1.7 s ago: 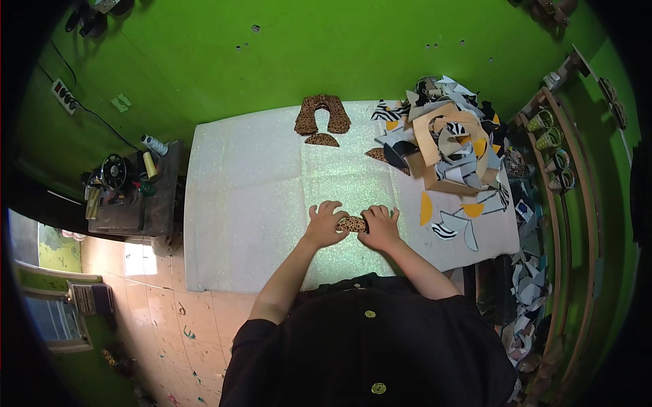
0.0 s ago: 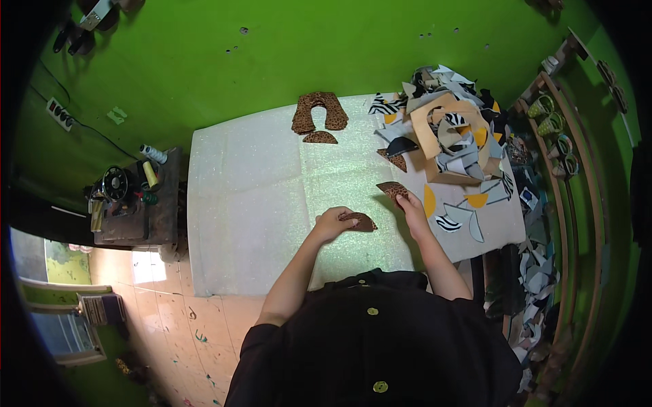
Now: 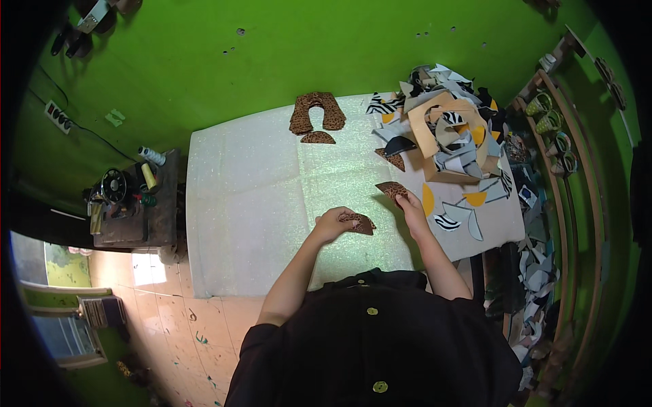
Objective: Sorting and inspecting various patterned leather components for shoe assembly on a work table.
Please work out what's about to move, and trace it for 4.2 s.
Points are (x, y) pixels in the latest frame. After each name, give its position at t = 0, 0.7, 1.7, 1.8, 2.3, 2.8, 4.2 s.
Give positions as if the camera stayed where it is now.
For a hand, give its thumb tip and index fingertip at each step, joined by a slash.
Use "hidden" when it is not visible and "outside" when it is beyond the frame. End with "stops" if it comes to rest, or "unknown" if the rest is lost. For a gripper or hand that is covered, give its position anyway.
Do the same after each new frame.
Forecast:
leopard-print half-moon leather piece: (392, 189) (351, 221) hidden hidden hidden hidden hidden
dark-backed leopard half-moon leather piece: (399, 144) (399, 144) (399, 138) (390, 143) (363, 208) (359, 224) hidden
leopard-print half-moon leather piece: (392, 159) (392, 159) (392, 159) (392, 159) (392, 159) (392, 159) (371, 171)
left hand: (354, 221)/(352, 217) (330, 224)/(328, 209) (361, 222)/(356, 214) (360, 219)/(354, 211) (359, 212)/(358, 203) (349, 225)/(343, 210) (360, 228)/(350, 203)
right hand: (396, 197)/(389, 196) (361, 227)/(367, 218) (402, 156)/(398, 149) (398, 160)/(395, 153) (377, 213)/(379, 205) (368, 227)/(373, 210) (381, 183)/(386, 182)

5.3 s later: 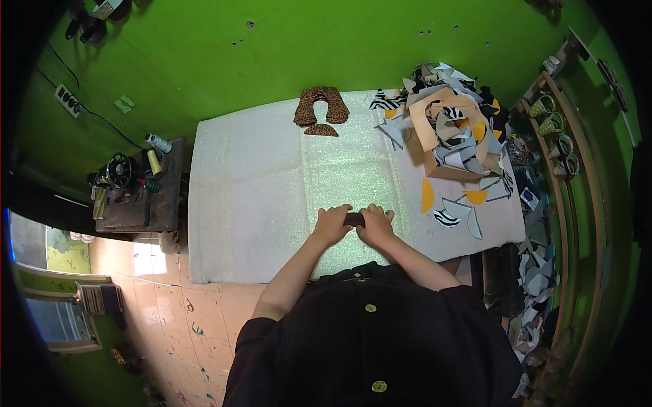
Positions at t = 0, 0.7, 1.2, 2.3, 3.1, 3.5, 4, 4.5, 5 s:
left hand: (352, 229)/(350, 214) (350, 227)/(349, 208) (350, 229)/(352, 215) (346, 227)/(347, 219) (350, 230)/(347, 207) (345, 227)/(336, 204) (342, 231)/(339, 215) stops
right hand: (361, 227)/(362, 217) (363, 225)/(362, 207) (364, 227)/(364, 206) (362, 224)/(361, 218) (360, 228)/(356, 210) (370, 227)/(369, 203) (373, 223)/(371, 216) (364, 220)/(368, 212) (364, 223)/(364, 212)

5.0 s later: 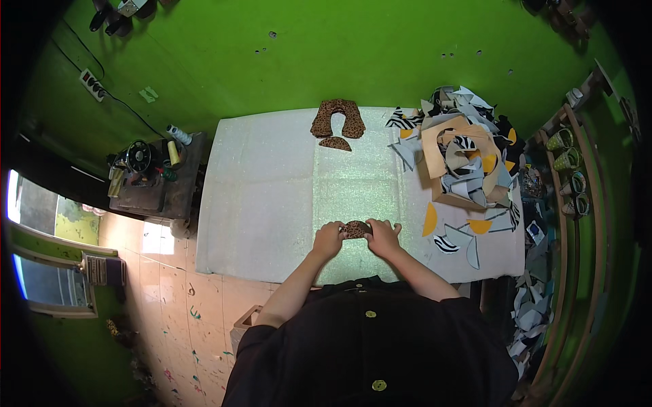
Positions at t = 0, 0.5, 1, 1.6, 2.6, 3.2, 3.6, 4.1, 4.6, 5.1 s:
stack of leopard-print half-moon leather pieces: (354, 230) (354, 234) (350, 219) (333, 144) (340, 145) stops
bunch of tan U-shaped leather pieces: (452, 130) (452, 130) (452, 130) (452, 130) (452, 130) (452, 130) (452, 130) (452, 130) (462, 139) (459, 132)
left hand: (345, 235)/(341, 225) (346, 242)/(346, 230) (340, 224)/(340, 215) (321, 149)/(316, 146) (325, 159)/(328, 151) (343, 226)/(344, 216) (376, 216)/(373, 203) (449, 177)/(448, 146) (437, 147)/(435, 143) (445, 141)/(450, 137)
right hand: (366, 237)/(368, 226) (369, 243)/(366, 235) (362, 227)/(364, 220) (342, 156)/(348, 159) (346, 170)/(343, 162) (415, 228)/(416, 221) (461, 207)/(469, 193) (465, 200)/(462, 189) (472, 199)/(476, 176) (470, 161)/(465, 146)

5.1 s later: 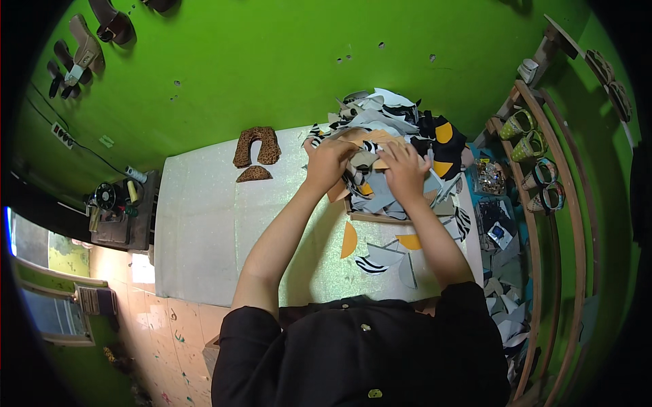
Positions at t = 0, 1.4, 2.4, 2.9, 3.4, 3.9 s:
bunch of tan U-shaped leather pieces: (365, 140) (381, 160) (370, 168) (371, 159) (373, 158) (376, 142)
left hand: (349, 154)/(353, 149) (356, 174)/(358, 161) (346, 178)/(345, 169) (361, 192)/(359, 178) (348, 170)/(342, 157) (351, 193)/(369, 178)
right hand: (389, 170)/(380, 154) (386, 195)/(387, 175) (391, 163)/(396, 155) (393, 162)/(404, 153) (388, 191)/(383, 177) (382, 165)/(387, 149)

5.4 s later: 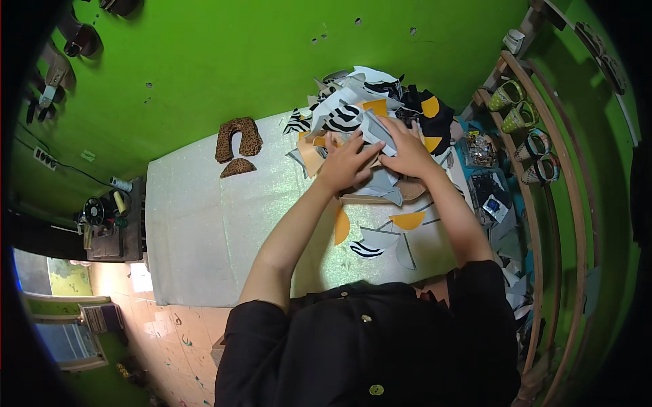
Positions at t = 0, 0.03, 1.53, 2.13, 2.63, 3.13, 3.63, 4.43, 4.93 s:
grey U-shaped leather piece: hidden hidden hidden hidden hidden (372, 149) (386, 135) (351, 115) (282, 256)
zebra-print leather piece: (342, 116) (342, 116) (342, 116) (342, 116) (342, 116) (342, 116) (339, 124) (335, 133) (335, 133)
left hand: (365, 172)/(381, 146) (365, 170)/(381, 144) (370, 173)/(360, 157) (354, 178)/(348, 155) (335, 202)/(328, 180) (331, 188)/(321, 168) (357, 164)/(342, 141) (349, 184)/(343, 148) (295, 249)/(296, 221)
right hand: (382, 156)/(377, 120) (384, 158)/(380, 120) (396, 189)/(393, 178) (361, 156)/(362, 124) (342, 144)/(347, 122) (380, 153)/(380, 146) (399, 123)/(396, 119) (405, 76)/(393, 66) (312, 243)/(295, 246)

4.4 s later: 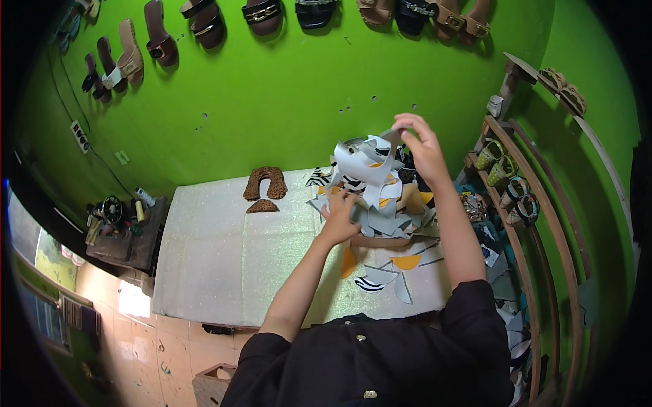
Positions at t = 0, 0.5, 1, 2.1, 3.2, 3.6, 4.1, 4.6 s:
grey U-shaped leather piece: (369, 155) (309, 252) (297, 265) (289, 276) (304, 273) (303, 270) (303, 270) hidden
grey U-shaped leather piece: hidden hidden (379, 227) (379, 227) (379, 227) (380, 226) (343, 225) (270, 262)
left hand: (359, 226)/(356, 196) (313, 262)/(316, 243) (299, 279)/(303, 259) (295, 272)/(293, 273) (301, 286)/(296, 270) (301, 273)/(299, 259) (290, 255)/(289, 240) (281, 275)/(285, 268)
right hand: (402, 134)/(395, 128) (332, 248)/(320, 247) (316, 268)/(306, 268) (308, 275)/(313, 269) (316, 271)/(317, 259) (390, 244)/(395, 229) (373, 227)/(362, 218) (300, 260)/(284, 268)

